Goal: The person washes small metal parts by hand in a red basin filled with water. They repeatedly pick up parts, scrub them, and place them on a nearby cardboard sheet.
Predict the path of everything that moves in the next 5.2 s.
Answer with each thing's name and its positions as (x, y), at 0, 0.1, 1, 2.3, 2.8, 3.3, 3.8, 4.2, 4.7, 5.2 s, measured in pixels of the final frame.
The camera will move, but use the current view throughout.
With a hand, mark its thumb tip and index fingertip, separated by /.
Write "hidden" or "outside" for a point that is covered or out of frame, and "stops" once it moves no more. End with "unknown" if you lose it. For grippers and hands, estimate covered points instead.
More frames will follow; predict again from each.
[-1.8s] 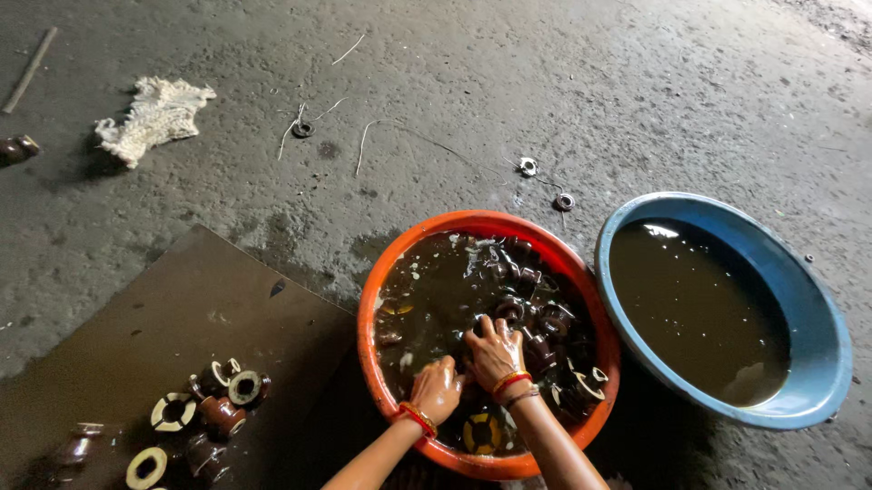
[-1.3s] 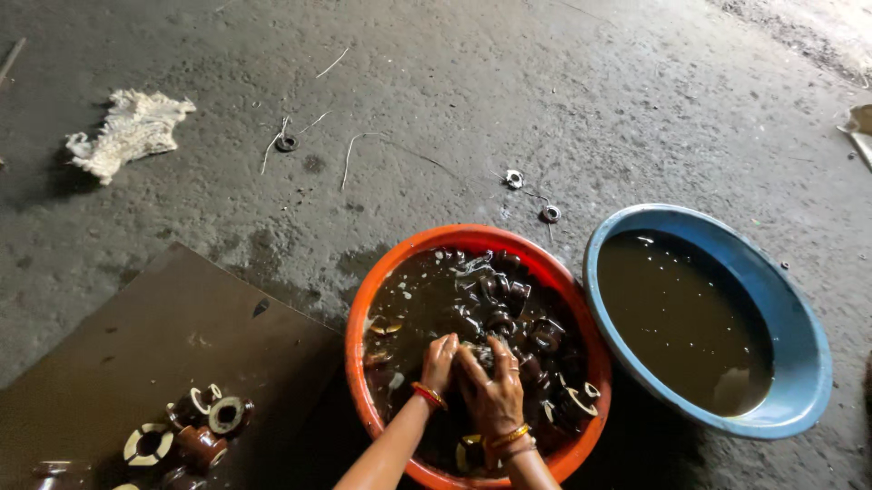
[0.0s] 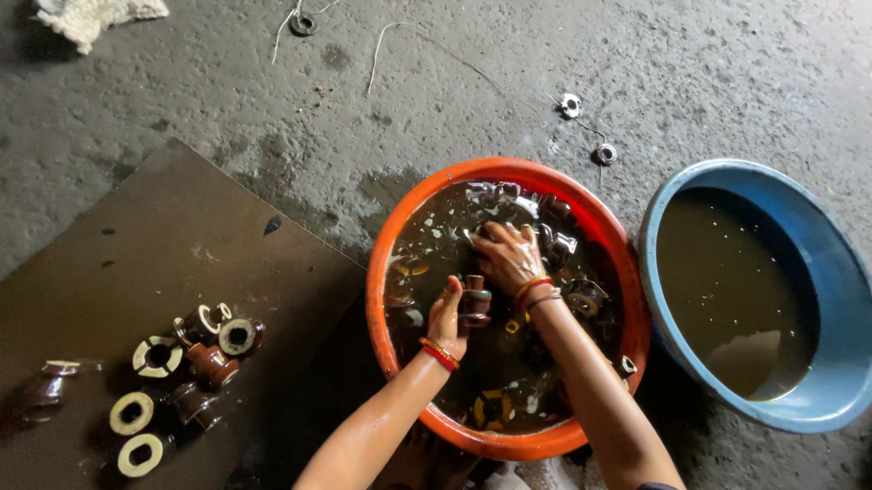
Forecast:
steel wool scrubber: (485, 237) (487, 242) (506, 293) (483, 230) (484, 296) hidden hidden hidden (507, 314) hidden
brown ceramic bushing with greenish band: (474, 301) (477, 321) (485, 293) (453, 299) (457, 292) (469, 309) (481, 299) (473, 302) (473, 315) hidden
left hand: (454, 279)/(473, 282) (448, 289)/(470, 295) (481, 266)/(484, 287) (436, 271)/(460, 282) (449, 273)/(463, 276) (459, 272)/(466, 282) (488, 280)/(484, 276) (467, 274)/(480, 285) (456, 267)/(473, 276) (525, 277)/(515, 274)
right hand: (481, 261)/(473, 238) (481, 276)/(476, 264) (488, 299)/(493, 294) (464, 261)/(467, 226) (483, 279)/(472, 266) (472, 298)/(474, 287) (496, 276)/(501, 277) (493, 278)/(492, 286) (529, 313)/(519, 309) (518, 319)/(513, 317)

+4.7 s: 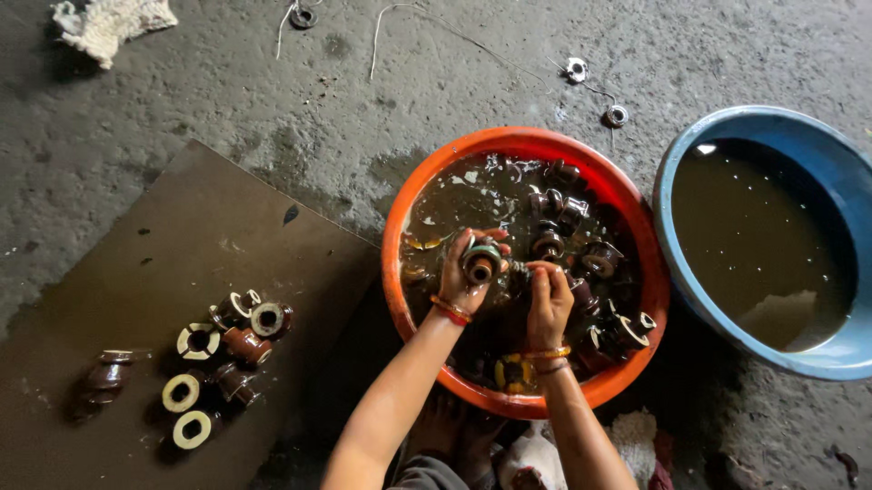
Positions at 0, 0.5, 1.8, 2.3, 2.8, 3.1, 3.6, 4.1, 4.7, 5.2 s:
steel wool scrubber: (520, 272) hidden hidden hidden hidden (515, 281) hidden hidden (467, 288) (468, 291)
brown ceramic bushing with greenish band: (480, 263) hidden hidden (318, 343) (318, 343) (356, 294) (411, 222) (471, 227) (574, 235) (562, 221)
small metal washer: hidden hidden (197, 392) outside stops
left hand: (465, 229)/(483, 237) (534, 232)/(524, 231) (202, 365)/(206, 353) outside (332, 289)/(326, 295) (414, 295)/(396, 274) (428, 232)/(412, 201) (478, 237)/(490, 210) (557, 240)/(557, 213) (539, 237)/(542, 207)
right hand: (542, 270)/(532, 267) (532, 276)/(527, 274) (521, 269)/(521, 269) unknown

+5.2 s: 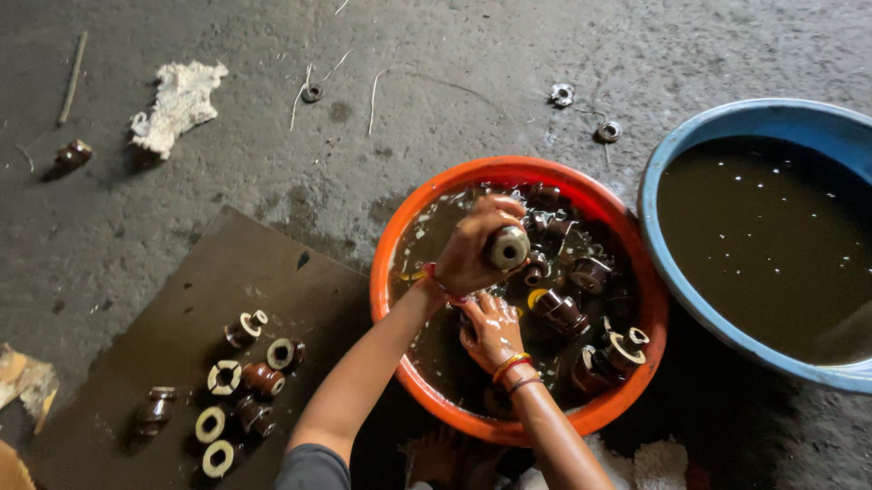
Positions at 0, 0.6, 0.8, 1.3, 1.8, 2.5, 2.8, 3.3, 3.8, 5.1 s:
steel wool scrubber: (469, 324) (480, 319) (483, 317) (497, 317) (481, 314) (478, 296) (511, 293) (485, 287) (512, 275) (508, 270)
brown ceramic bushing with greenish band: (507, 246) (497, 245) (358, 262) (175, 434) stops
brown ceramic bushing with grooved cream face: hidden hidden hidden hidden hidden (442, 282) (478, 304) (482, 302) (497, 295) (488, 267)
left hand: (517, 264)/(512, 235) (511, 262)/(500, 232) (388, 262)/(373, 251) (186, 426)/(167, 420) (267, 320)/(258, 305) (443, 296)/(436, 283) (458, 279)/(477, 283) (485, 292)/(494, 288) (475, 279)/(485, 285) (476, 246)/(489, 250)
right hand: (465, 331)/(460, 301) (472, 333)/(467, 306) (480, 331)/(473, 302) (493, 335)/(485, 305) (478, 327)/(471, 306) (478, 319)/(471, 297) (501, 290)/(502, 275) (482, 286)/(487, 283) (526, 268)/(524, 270) (502, 280)/(506, 260)

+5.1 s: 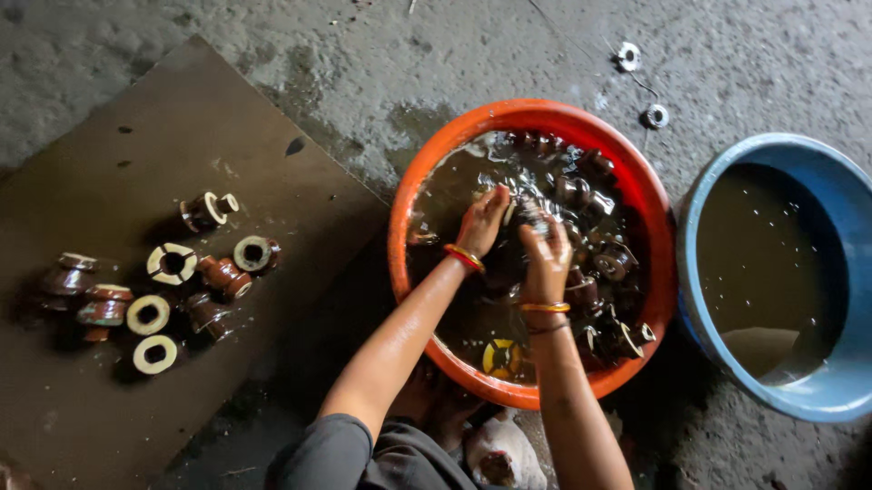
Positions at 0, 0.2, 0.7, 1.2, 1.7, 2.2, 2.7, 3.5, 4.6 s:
steel wool scrubber: (534, 222) (502, 259) (500, 257) (513, 243) (536, 212) (516, 223) (520, 227) (541, 254) (534, 252)
brown ceramic bushing with grooved cream face: (507, 211) (506, 236) (503, 237) (513, 220) (484, 196) (496, 191) hidden hidden hidden
left hand: (508, 185)/(509, 192) (505, 185)/(514, 222) (506, 183)/(522, 217) (503, 182)/(528, 208) (487, 178)/(484, 192) (496, 196)/(489, 177) (512, 194)/(514, 196) (553, 223)/(567, 212) (275, 193)/(252, 196)
right hand: (527, 230)/(535, 210) (492, 263)/(506, 241) (496, 273)/(502, 247) (507, 254)/(515, 232) (529, 227)/(538, 200) (519, 207)/(511, 188) (522, 231)/(520, 195) (533, 255)/(538, 237) (532, 255)/(538, 243)

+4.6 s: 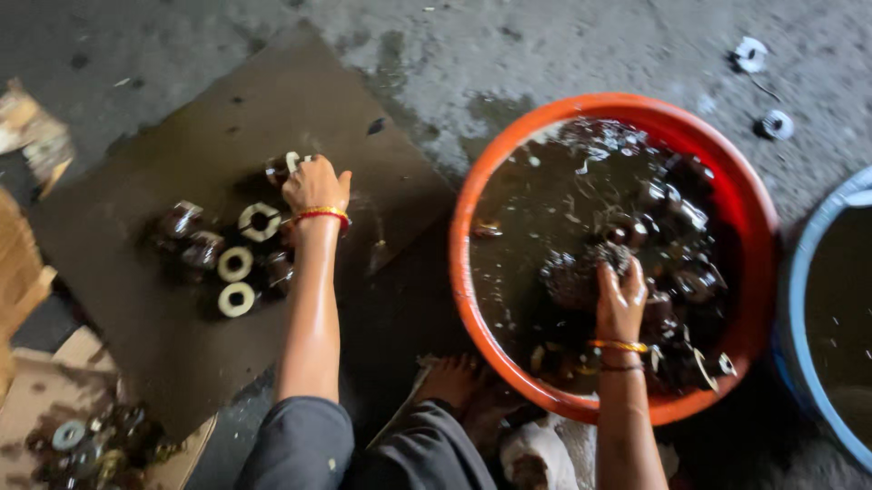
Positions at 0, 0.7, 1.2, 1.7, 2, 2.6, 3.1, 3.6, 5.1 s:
steel wool scrubber: (609, 261) (576, 222) (593, 249) (587, 248) (585, 250) (578, 250) (556, 203) (610, 207) (641, 207)
brown ceramic bushing with white-tipped stem: (283, 169) (283, 169) (274, 110) (290, 182) (291, 186) (292, 192) (291, 183) stops
dark brown ceramic bushing: hidden hidden hidden hidden hidden hidden hidden (552, 224) (597, 199)
left hand: (357, 172)/(336, 172) (480, 179)/(474, 165) (300, 137)/(274, 103) (287, 196)/(273, 149) (289, 176)/(283, 168) (291, 218)/(277, 170) (504, 242)/(500, 222) (536, 245)/(535, 221) (584, 216)/(594, 170)
right hand: (606, 265)/(616, 252) (565, 227)/(581, 209) (576, 252)/(590, 237) (575, 250)/(588, 240) (569, 251)/(583, 239) (566, 252)/(579, 240) (548, 235)/(558, 198) (615, 229)/(613, 194) (606, 221)/(619, 191)

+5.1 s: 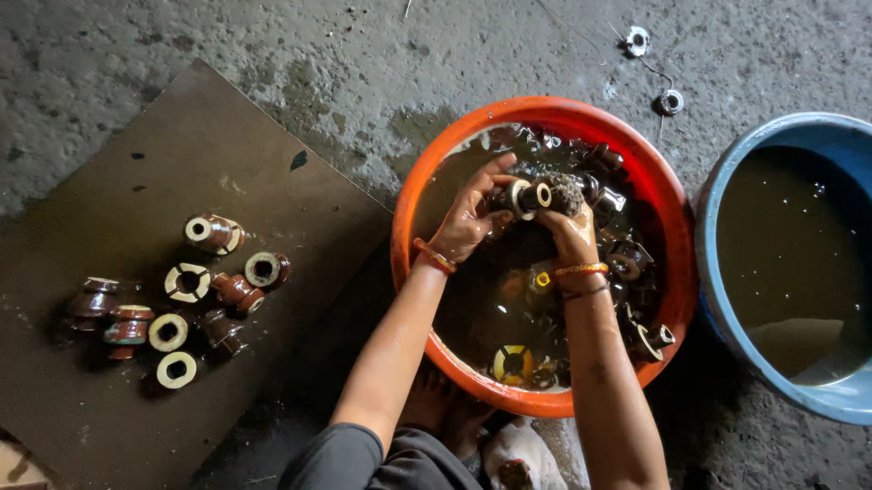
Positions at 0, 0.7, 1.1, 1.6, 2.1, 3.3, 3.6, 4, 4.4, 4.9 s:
steel wool scrubber: (564, 197) (512, 201) (507, 217) (534, 226) (513, 214) (559, 207) (567, 234) (550, 237) (525, 258) (524, 250)
dark brown ceramic bushing: (522, 197) (460, 200) (489, 226) (510, 232) (472, 197) (529, 215) (542, 216) (531, 208) (498, 231) (464, 238)
left hand: (513, 215)/(514, 171) (482, 185)/(461, 188) (501, 192)/(516, 196) (503, 198)/(515, 205) (481, 183)/(471, 192) (544, 220)/(536, 204) (518, 170)/(519, 173) (511, 172)/(533, 180) (481, 193)/(499, 205) (436, 197)/(439, 199)
right hand: (536, 215)/(542, 185) (494, 216)/(497, 184) (492, 242)/(500, 217) (555, 200)/(538, 223) (496, 238)/(512, 210) (567, 202)/(562, 198) (577, 232)/(574, 227) (546, 246)/(544, 239) (521, 259)/(524, 250) (524, 253)/(529, 245)

